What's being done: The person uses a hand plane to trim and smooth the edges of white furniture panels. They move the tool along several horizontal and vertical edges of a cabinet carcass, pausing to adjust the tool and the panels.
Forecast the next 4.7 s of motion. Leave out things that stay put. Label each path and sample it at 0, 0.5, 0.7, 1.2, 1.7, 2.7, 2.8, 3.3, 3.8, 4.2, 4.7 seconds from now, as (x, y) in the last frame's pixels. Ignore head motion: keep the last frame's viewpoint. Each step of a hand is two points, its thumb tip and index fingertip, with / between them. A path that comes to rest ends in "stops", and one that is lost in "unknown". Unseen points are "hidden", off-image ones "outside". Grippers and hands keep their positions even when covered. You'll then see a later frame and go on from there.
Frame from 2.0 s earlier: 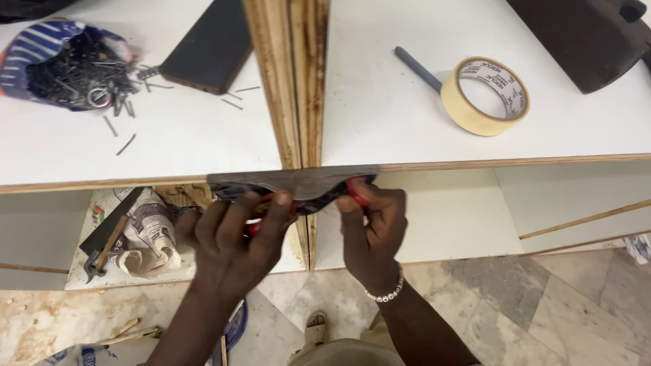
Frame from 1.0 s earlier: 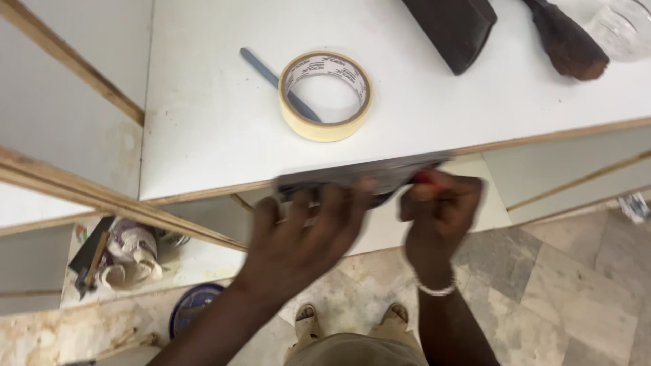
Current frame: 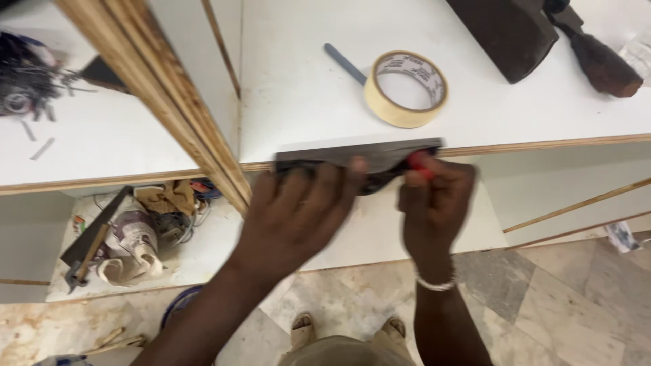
metal hand plane with red knob and handle: (359, 163) (409, 153) (485, 146) (415, 149) (650, 145) outside (633, 140) outside outside outside outside
left hand: (328, 193)/(353, 155) (390, 175)/(423, 144) (473, 183)/(507, 146) (401, 189)/(423, 167) (631, 178)/outside outside (625, 174)/outside outside outside outside outside
right hand: (415, 172)/(427, 163) (457, 173)/(463, 161) (542, 168)/(537, 158) (467, 161)/(458, 152) outside outside outside outside outside outside outside

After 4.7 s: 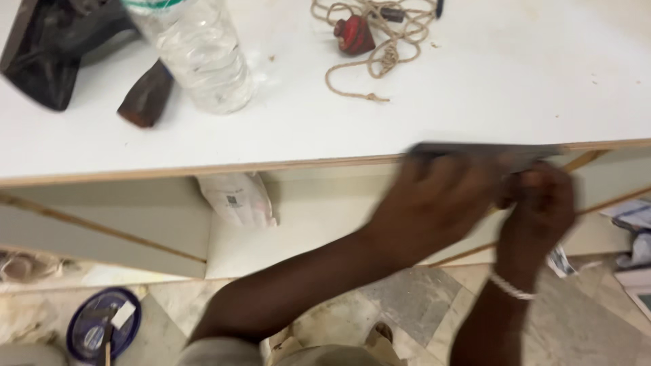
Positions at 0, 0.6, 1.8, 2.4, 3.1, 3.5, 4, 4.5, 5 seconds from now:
metal hand plane with red knob and handle: (484, 156) (256, 169) (489, 161) (436, 159) outside (594, 159) (641, 154) outside (517, 159)
left hand: (474, 199)/(496, 158) (238, 201)/(249, 169) (476, 190)/(517, 152) (407, 192)/(444, 164) outside (573, 188)/(645, 159) (630, 180)/outside outside (477, 194)/(525, 159)
right hand: (532, 172)/(527, 178) (318, 179)/(320, 174) (541, 166)/(537, 164) (479, 164)/(472, 159) outside (629, 163)/(623, 155) outside outside (558, 172)/(556, 164)

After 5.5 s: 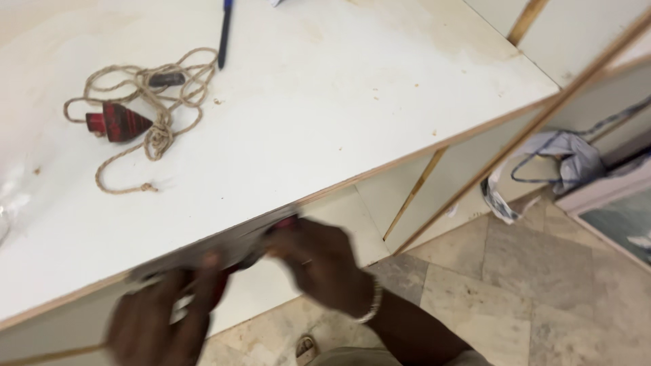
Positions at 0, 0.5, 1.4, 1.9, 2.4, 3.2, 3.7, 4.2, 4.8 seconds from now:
metal hand plane with red knob and handle: (218, 250) (411, 166) (455, 159) (525, 123) (556, 166) (597, 162) (634, 79) outside outside
left hand: (210, 285)/(211, 258) (392, 207)/(418, 166) (440, 184)/(472, 155) (517, 158)/(552, 120) (522, 205)/(540, 175) (616, 157)/(615, 133) outside outside outside
right hand: (268, 248)/(266, 238) (456, 162)/(449, 157) (492, 155)/(490, 155) (562, 118)/(557, 116) (560, 223)/(606, 181) (551, 188)/(564, 189) (556, 132)/(576, 122) (580, 111)/(602, 99) (609, 70)/(634, 55)

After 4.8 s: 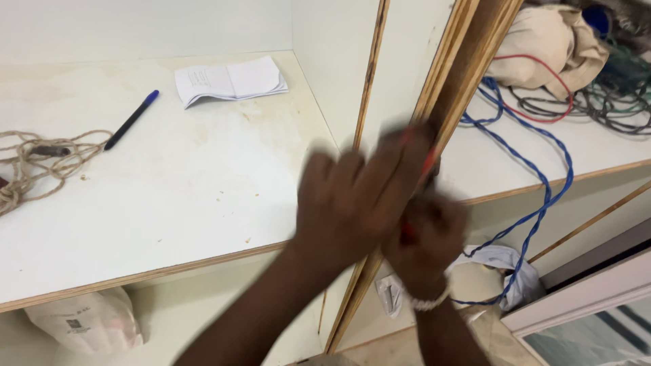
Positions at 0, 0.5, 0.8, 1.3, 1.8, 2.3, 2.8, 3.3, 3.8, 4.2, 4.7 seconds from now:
metal hand plane with red knob and handle: (419, 171) (423, 154) (392, 222) (399, 214) (394, 213) (380, 217) (411, 159) (509, 233) (595, 299) (584, 306) (529, 300)
left hand: (406, 169)/(410, 139) (402, 153)/(408, 119) (392, 218)/(395, 194) (397, 208)/(402, 179) (397, 204)/(395, 184) (386, 208)/(388, 184) (403, 146)/(410, 112) unknown
right hand: (391, 212)/(407, 204) (401, 202)/(416, 194) (370, 246)/(375, 247) (379, 240)/(386, 235) (374, 235)/(383, 234) (363, 231)/(374, 231) (388, 180)/(398, 171) (544, 67)/(551, 50) outside/(580, 274) (608, 317)/(572, 304) (573, 309)/(526, 284)

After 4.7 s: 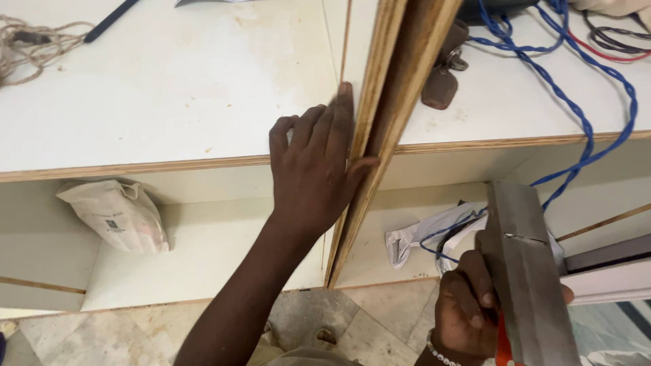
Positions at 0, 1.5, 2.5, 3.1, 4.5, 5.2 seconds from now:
metal hand plane with red knob and handle: (524, 274) (364, 176) (215, 164) (206, 153) outside (130, 161)
left hand: (379, 161)/(342, 91) (325, 201)/(326, 175) (187, 185)/(177, 159) (198, 179)/(183, 143) (38, 200)/(46, 209) (114, 174)/(148, 188)
right hand: (576, 295)/(524, 255) (360, 206)/(359, 199) (236, 210)/(224, 196) (223, 193)/(220, 189) outside (131, 186)/(110, 179)

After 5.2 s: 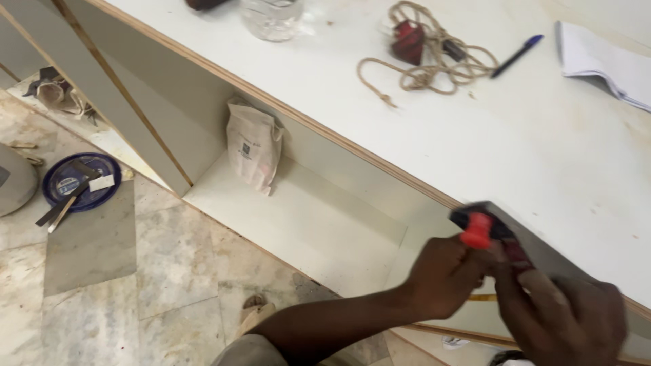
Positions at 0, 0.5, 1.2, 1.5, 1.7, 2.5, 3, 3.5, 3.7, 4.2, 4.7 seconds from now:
metal hand plane with red knob and handle: (524, 254) (202, 80) (331, 154) (181, 77) (104, 48) (282, 120) (94, 13) (252, 107) (73, 6) (79, 2) (100, 25)
left hand: (487, 248)/(488, 266) (226, 123)/(224, 114) (304, 165)/(323, 175) (202, 122)/(223, 128) (125, 84)/(150, 97) (259, 137)/(281, 156) (79, 41)/(117, 56) (227, 122)/(245, 137) (82, 56)/(107, 65) (85, 35)/(109, 60) (112, 70)/(130, 77)
right hand: (518, 281)/(503, 264) (170, 114)/(165, 93) (323, 178)/(308, 167) (125, 131)/(120, 112) (58, 71)/(57, 55) (252, 146)/(252, 119) (43, 42)/outside (236, 145)/(217, 121) (24, 41)/outside (34, 26)/outside (49, 35)/outside

